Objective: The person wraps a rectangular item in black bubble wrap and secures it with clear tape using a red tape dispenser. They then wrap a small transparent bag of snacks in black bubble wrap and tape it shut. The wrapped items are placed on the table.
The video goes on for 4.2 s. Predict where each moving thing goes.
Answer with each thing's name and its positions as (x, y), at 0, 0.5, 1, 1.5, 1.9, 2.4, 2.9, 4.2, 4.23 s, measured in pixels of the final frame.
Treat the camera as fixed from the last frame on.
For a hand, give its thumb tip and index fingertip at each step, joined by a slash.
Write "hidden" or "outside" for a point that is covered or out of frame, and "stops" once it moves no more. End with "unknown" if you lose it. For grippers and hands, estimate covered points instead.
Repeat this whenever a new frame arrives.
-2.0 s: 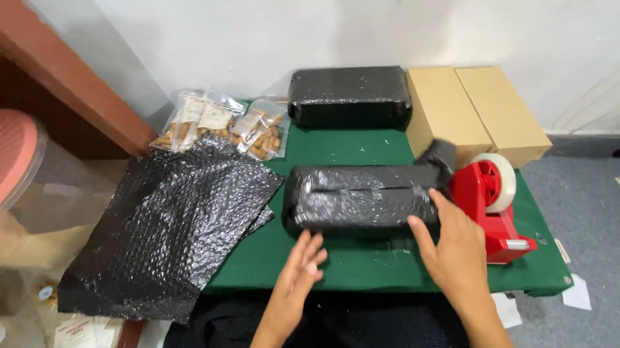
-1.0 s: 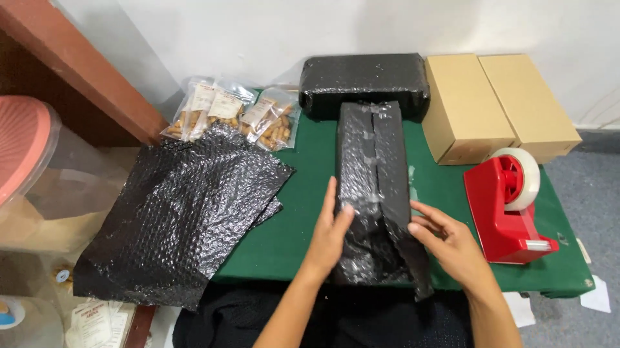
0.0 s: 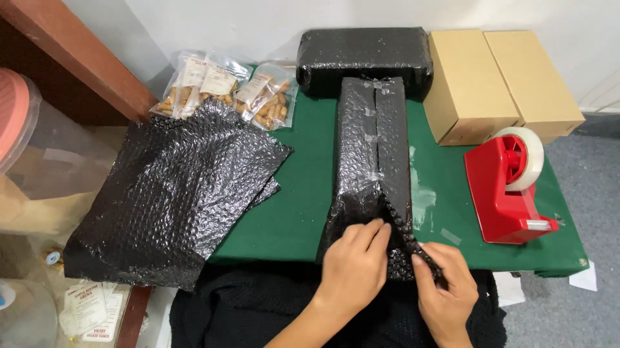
left hand: (383, 248)/(388, 225) (343, 259)/(356, 248) (364, 225)/(381, 208) (367, 210)/(377, 211) (341, 228)/(325, 215) (354, 222)/(362, 220) (364, 223)/(371, 213) (356, 228)/(355, 220) (355, 226)/(355, 216)
right hand: (418, 255)/(420, 246) (383, 249)/(372, 225) (369, 244)/(371, 224) (382, 251)/(370, 233) (368, 240)/(362, 217) (371, 240)/(366, 227) (368, 253)/(356, 235) (394, 231)/(384, 215) (391, 231)/(381, 213)

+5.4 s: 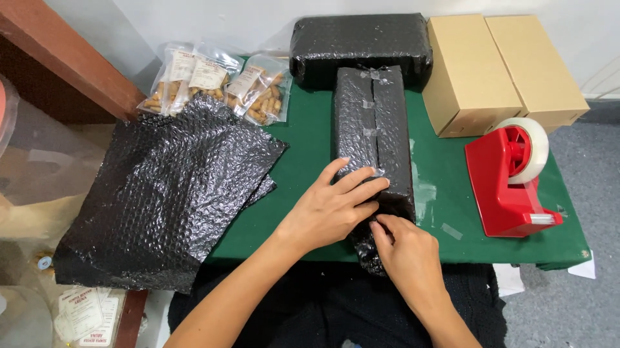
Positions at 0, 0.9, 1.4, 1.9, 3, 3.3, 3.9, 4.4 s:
right hand: (376, 227)/(376, 221) (382, 221)/(397, 225) (348, 254)/(362, 234) (362, 264)/(363, 258) (398, 246)/(406, 233) (395, 239)/(408, 232) (374, 236)/(365, 230) (391, 229)/(377, 225)

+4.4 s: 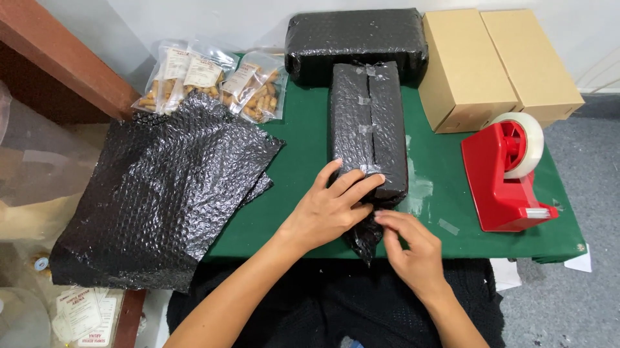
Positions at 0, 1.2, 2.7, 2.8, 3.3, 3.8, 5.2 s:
left hand: (369, 200)/(363, 206) (358, 239)/(365, 227) (366, 197)/(380, 194) (359, 199)/(378, 197) (361, 196)/(377, 188) (362, 197)/(369, 183) (359, 194)/(367, 194)
right hand: (390, 225)/(376, 220) (381, 222)/(372, 217) (380, 218)/(372, 214) (377, 211)/(376, 210) (370, 207)/(375, 206) (371, 194)/(371, 189) (540, 205)/(529, 200)

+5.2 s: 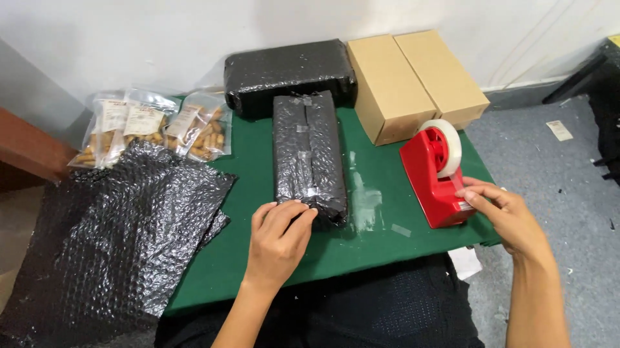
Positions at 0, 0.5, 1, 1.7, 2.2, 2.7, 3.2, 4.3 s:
strip of clear tape: (458, 184) (472, 213) (407, 204) (306, 190) (303, 198) hidden hidden (305, 187)
right hand: (468, 195)/(459, 193) (473, 223)/(473, 219) (453, 232)/(453, 237) (324, 205)/(297, 182) (319, 203)/(288, 197) (317, 228)/(264, 196) (320, 206)/(275, 185) (317, 199)/(304, 179)

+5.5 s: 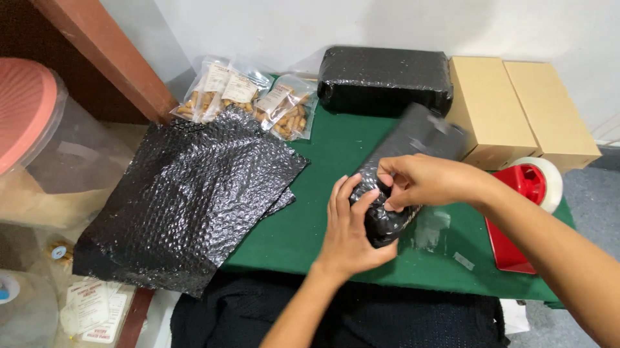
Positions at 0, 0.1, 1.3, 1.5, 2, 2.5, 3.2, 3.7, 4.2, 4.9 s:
box wrapped in black bubble wrap: (411, 172) (419, 186) (414, 183) (413, 182) (413, 181) (412, 182) stops
strip of clear tape: (384, 195) (373, 197) (370, 195) (368, 197) (364, 198) (363, 198) (364, 198) (364, 197) (364, 197) (358, 189)
left hand: (392, 235)/(377, 191) (370, 243)/(371, 187) (356, 201)/(358, 201) (357, 200)/(360, 202) (358, 202)/(360, 200) (357, 201)/(360, 196) (357, 201)/(362, 192) (357, 201)/(362, 191) (358, 218)/(361, 211) (367, 231)/(336, 172)
right hand: (388, 208)/(391, 190) (378, 208)/(382, 193) (386, 183)/(384, 179) (378, 202)/(372, 196) (372, 206)/(369, 200) (370, 207)/(368, 201) (370, 205)/(366, 206) (371, 202)/(372, 207) (368, 204)/(381, 193) (466, 225)/(478, 209)

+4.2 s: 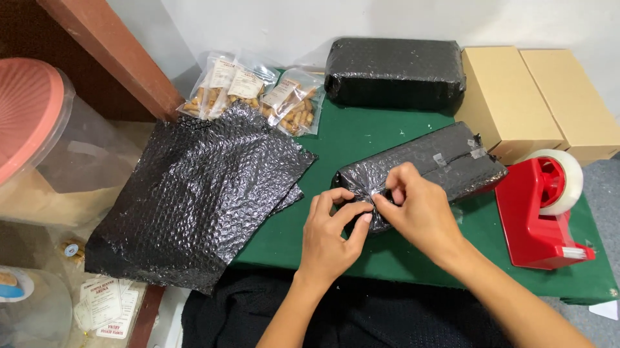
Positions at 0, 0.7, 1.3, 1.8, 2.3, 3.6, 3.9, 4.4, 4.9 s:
box wrapped in black bubble wrap: (421, 176) (418, 180) (405, 189) (404, 177) (414, 155) (408, 27) stops
black bubble wrap sheet: (200, 197) (200, 197) (200, 197) (200, 197) (200, 197) (200, 197) (200, 197) (193, 196) (265, 135)
left hand: (367, 215)/(370, 208) (377, 229)/(344, 168) (299, 169)/(314, 177) (307, 161)/(323, 181) (335, 165)/(327, 153) (364, 132)/(352, 104) (290, 198)/(279, 174) (280, 196)/(271, 188) (249, 149)/(262, 133)
right hand: (377, 201)/(390, 189) (478, 221)/(491, 204) (507, 200)/(508, 183) (496, 172)/(500, 155) (494, 171)/(488, 157) (445, 97)/(480, 82) (318, 170)/(319, 159) (303, 170)/(299, 169) (337, 148)/(354, 112)

